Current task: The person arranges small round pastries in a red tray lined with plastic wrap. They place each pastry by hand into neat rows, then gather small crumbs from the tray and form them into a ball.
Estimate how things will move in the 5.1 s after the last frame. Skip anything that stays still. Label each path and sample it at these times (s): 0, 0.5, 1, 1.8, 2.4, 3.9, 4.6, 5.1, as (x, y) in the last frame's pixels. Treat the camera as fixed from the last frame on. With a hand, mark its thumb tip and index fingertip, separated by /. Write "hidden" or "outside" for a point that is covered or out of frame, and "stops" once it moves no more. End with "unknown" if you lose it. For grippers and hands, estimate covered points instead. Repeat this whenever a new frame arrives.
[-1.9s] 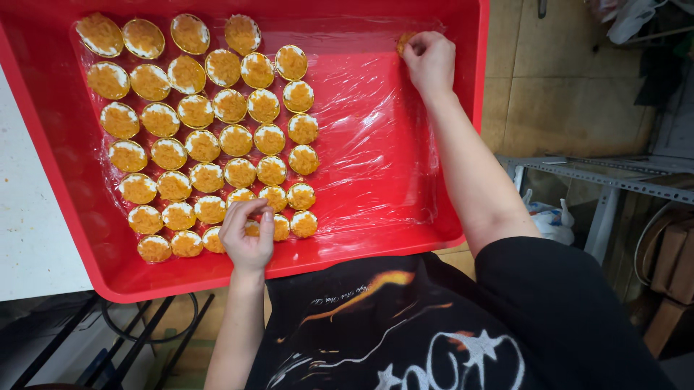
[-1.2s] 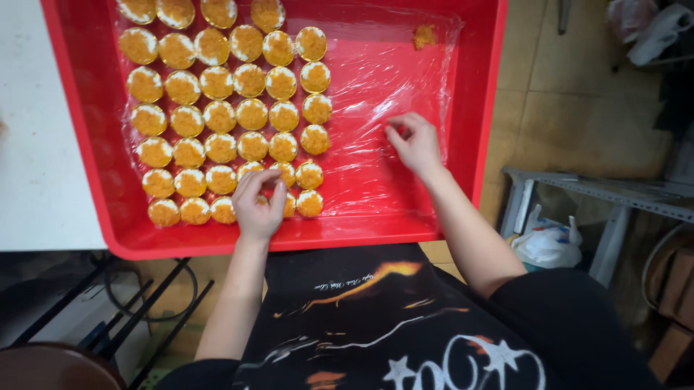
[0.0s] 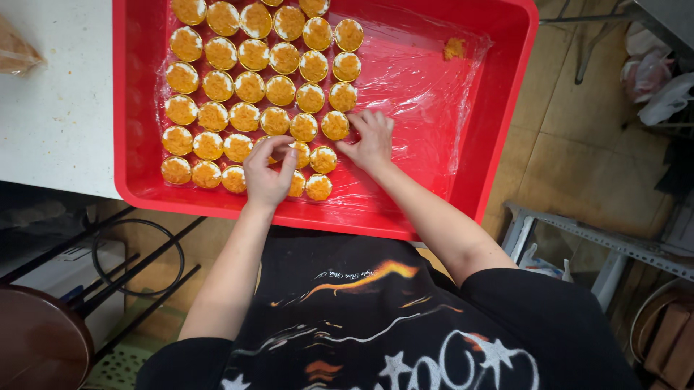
clump of orange crumbs: (454, 49) (454, 49) (454, 49) (454, 49) (451, 50) (344, 181) (306, 170) (312, 176)
left hand: (293, 150)/(290, 141) (291, 153)/(287, 142) (288, 152)/(284, 144) (281, 156)/(279, 148) (283, 158)/(281, 150) (345, 130)/(382, 153) (312, 144)/(334, 168) (309, 150)/(336, 170)
right hand: (337, 142)/(347, 114) (338, 149)/(342, 122) (361, 149)/(363, 139) (449, 48)/(449, 50) (457, 43)/(461, 33) (376, 194)/(381, 173) (414, 52)/(468, 46) (389, 98)/(408, 69)

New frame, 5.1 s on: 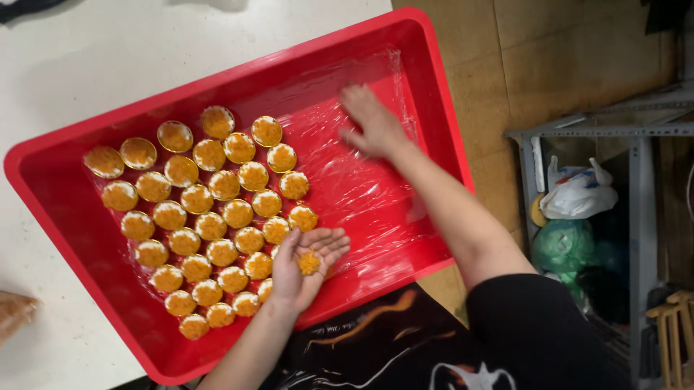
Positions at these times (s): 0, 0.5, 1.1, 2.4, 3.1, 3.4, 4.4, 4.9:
clump of orange crumbs: (309, 263) (318, 284) (305, 299) (293, 286) (302, 258) (320, 233) (366, 232) (363, 238)
left hand: (295, 229)/(328, 234) (293, 255)/(326, 249) (276, 268)/(308, 264) (284, 247)/(317, 257) (288, 223)/(322, 221) (303, 195)/(343, 194) (352, 187)/(398, 200) (355, 188)/(399, 202)
right hand: (340, 134)/(343, 97) (333, 159)/(318, 113) (404, 155)/(386, 154) (377, 177)/(374, 174) (365, 188)/(364, 185) (365, 222)/(364, 218) (381, 246)/(378, 238) (373, 251)/(372, 244)

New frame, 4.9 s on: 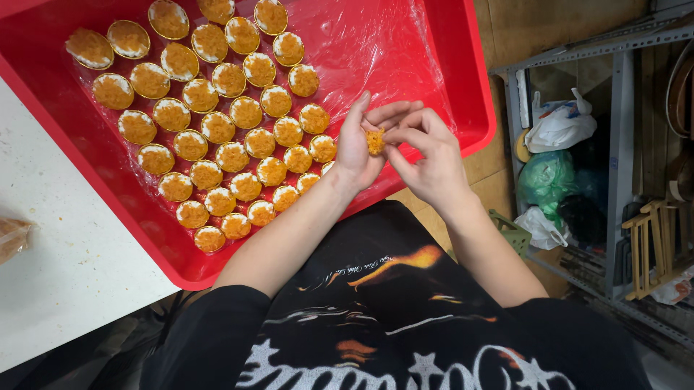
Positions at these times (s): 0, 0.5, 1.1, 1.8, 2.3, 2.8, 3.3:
clump of orange crumbs: (375, 142) (379, 149) (379, 147) (384, 151) (378, 151) (368, 155) (371, 154)
left hand: (362, 95)/(409, 105) (373, 101)/(415, 115) (373, 100)/(414, 115) (376, 104)/(419, 119) (369, 105)/(412, 117) (355, 104)/(406, 106) (355, 101)/(409, 105)
right hand: (389, 149)/(389, 138) (387, 150)/(384, 137) (388, 144)/(388, 140) (394, 146)/(397, 143) (406, 140)/(406, 131) (417, 130)/(419, 117) (400, 147)/(397, 135)

